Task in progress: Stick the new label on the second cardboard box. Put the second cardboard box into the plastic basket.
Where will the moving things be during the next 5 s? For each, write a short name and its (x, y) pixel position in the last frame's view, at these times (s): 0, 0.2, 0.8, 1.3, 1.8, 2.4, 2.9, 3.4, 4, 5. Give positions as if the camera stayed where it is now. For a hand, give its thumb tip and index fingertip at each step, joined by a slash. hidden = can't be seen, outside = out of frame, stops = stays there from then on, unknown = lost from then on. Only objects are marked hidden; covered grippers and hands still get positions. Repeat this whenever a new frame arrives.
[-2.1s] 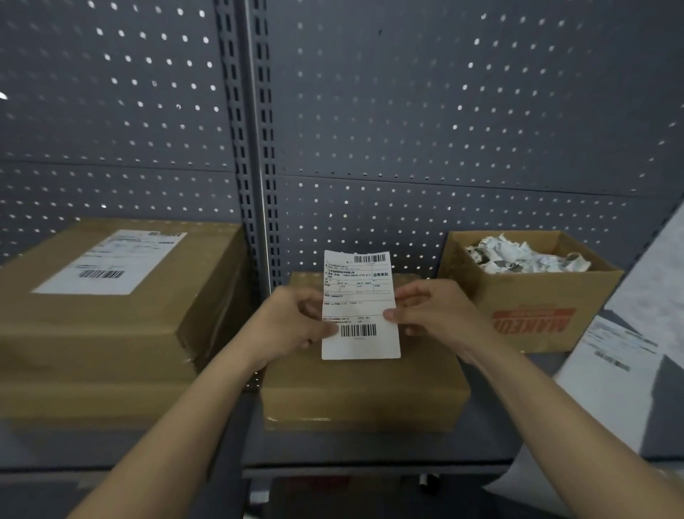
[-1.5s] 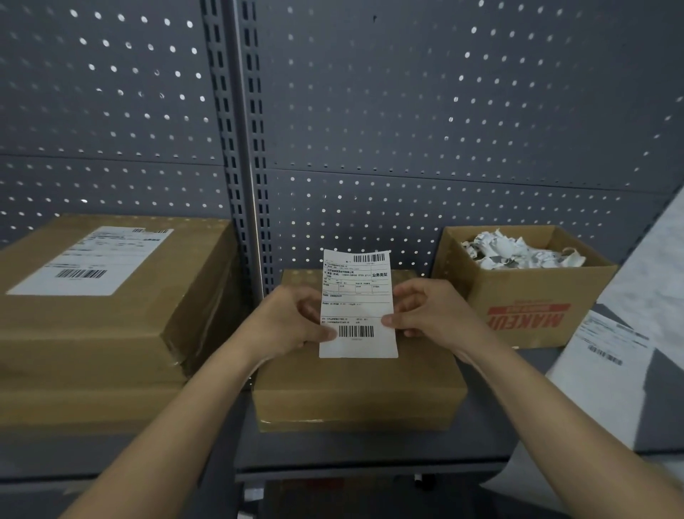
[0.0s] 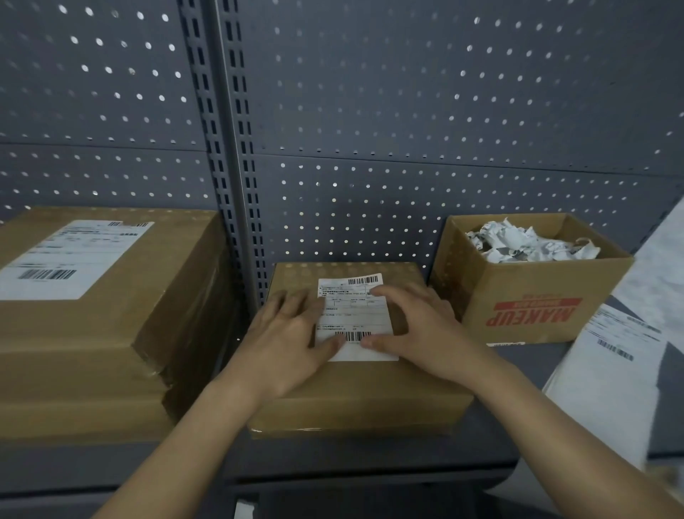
intact white shipping label: (356, 318) (356, 317) (352, 319) (347, 323) (348, 322) (347, 323) (349, 321) (347, 320) (353, 319) (367, 351)
flat brown cardboard box: (358, 351) (358, 351) (358, 351) (358, 351) (358, 351) (358, 351) (358, 351) (358, 351) (353, 349) (363, 382)
left hand: (344, 330)/(329, 285) (343, 321)/(335, 295) (342, 302)/(336, 287) (338, 297)/(328, 267) (341, 300)/(334, 269) (337, 310)/(328, 276) (336, 310)/(329, 277) (339, 310)/(332, 279) (307, 315)/(271, 288) (307, 342)/(301, 333)
right hand: (359, 336)/(368, 282) (368, 312)/(365, 280) (356, 301)/(350, 285) (349, 301)/(349, 271) (351, 300)/(349, 273) (355, 312)/(359, 282) (356, 312)/(360, 281) (355, 310)/(354, 283) (415, 314)/(424, 296) (447, 363)/(441, 352)

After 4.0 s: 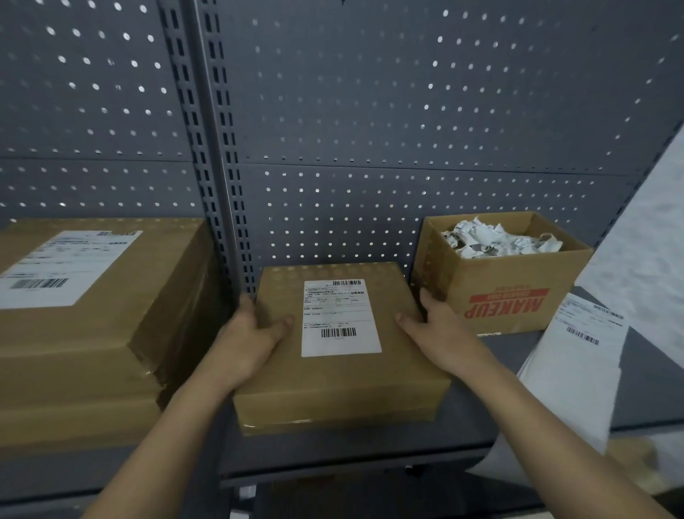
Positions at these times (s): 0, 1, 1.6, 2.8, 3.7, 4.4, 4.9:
intact white shipping label: (339, 317) (350, 345) (494, 462) outside outside outside outside
flat brown cardboard box: (340, 346) (347, 376) (474, 491) outside outside outside outside
left hand: (294, 314)/(259, 291) (295, 338)/(289, 331) (410, 417)/(396, 386) outside outside outside outside
right hand: (396, 309)/(404, 292) (424, 351)/(419, 342) outside/(601, 492) outside outside outside outside

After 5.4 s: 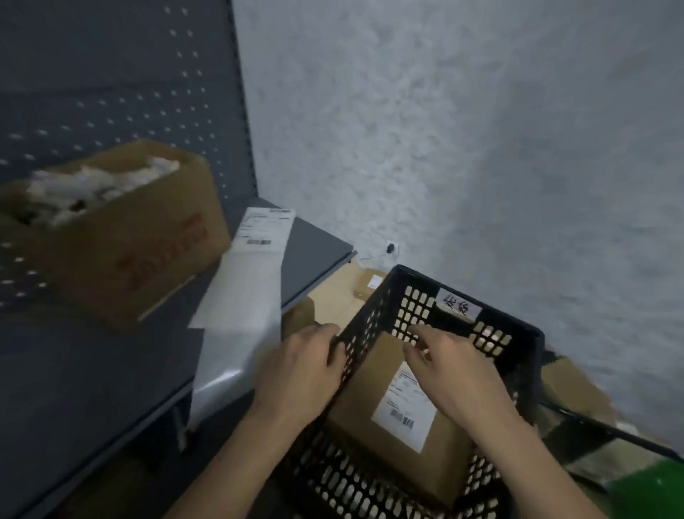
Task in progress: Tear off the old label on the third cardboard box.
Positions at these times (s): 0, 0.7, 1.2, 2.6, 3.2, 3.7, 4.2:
left hand: (344, 337)/(345, 330) outside unknown
right hand: (405, 337)/(406, 321) outside unknown

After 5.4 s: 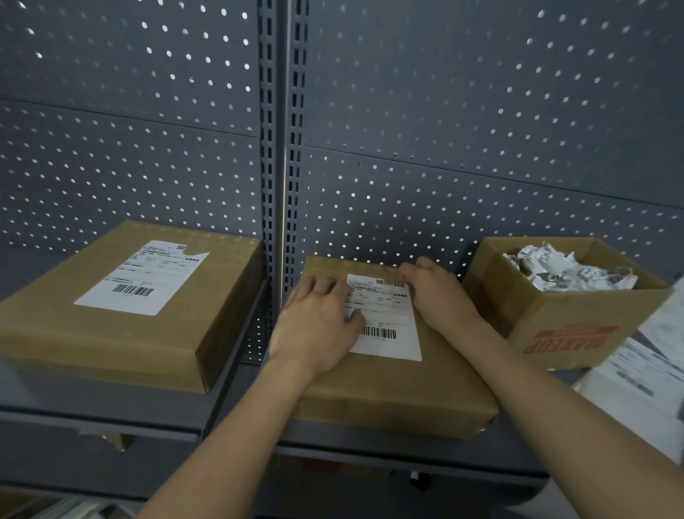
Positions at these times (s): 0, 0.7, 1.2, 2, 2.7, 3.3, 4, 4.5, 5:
right hand: (409, 283)/(402, 281) (406, 282)/(401, 283) (417, 274)/(411, 278) (402, 279)/(406, 282) (411, 276)/(405, 281) (405, 276)/(404, 282) (400, 278)/(401, 276) (406, 269)/(405, 276) (391, 285)/(387, 278)

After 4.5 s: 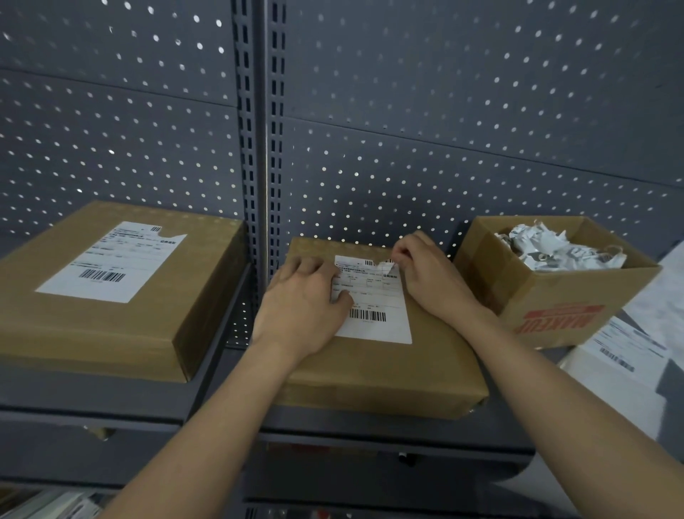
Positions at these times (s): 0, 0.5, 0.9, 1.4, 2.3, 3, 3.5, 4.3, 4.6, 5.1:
torn white label scraps: hidden hidden (406, 252) (421, 259) (429, 236) (409, 260) (412, 257) (401, 275) hidden hidden
right hand: (396, 251)/(394, 258) (380, 267)/(376, 260) (414, 238)/(407, 247) (413, 251)/(406, 241) (420, 241)/(415, 245) (396, 261)/(400, 266) (401, 259)/(401, 264) (388, 282)/(394, 267) (385, 286)/(387, 290) (398, 286)/(391, 294)

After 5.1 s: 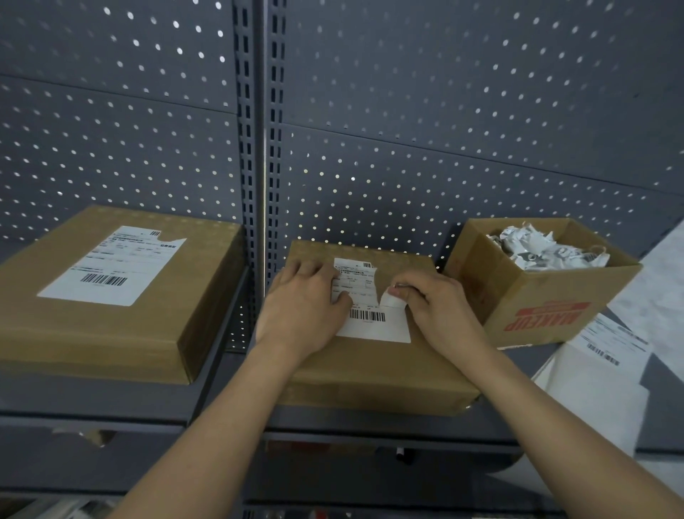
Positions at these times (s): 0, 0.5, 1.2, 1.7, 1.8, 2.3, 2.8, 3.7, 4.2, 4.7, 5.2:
torn white label scraps: hidden hidden (413, 301) (409, 298) (413, 298) (434, 303) (438, 260) hidden hidden hidden hidden
right hand: (395, 286)/(389, 294) (398, 285)/(381, 271) (418, 307)/(399, 301) (397, 293)/(397, 296) (400, 289)/(384, 267) (448, 276)/(429, 267) (423, 274)/(404, 266) (376, 260)/(372, 265) (383, 255)/(375, 263) (385, 255)/(377, 263) (372, 261)/(372, 270)

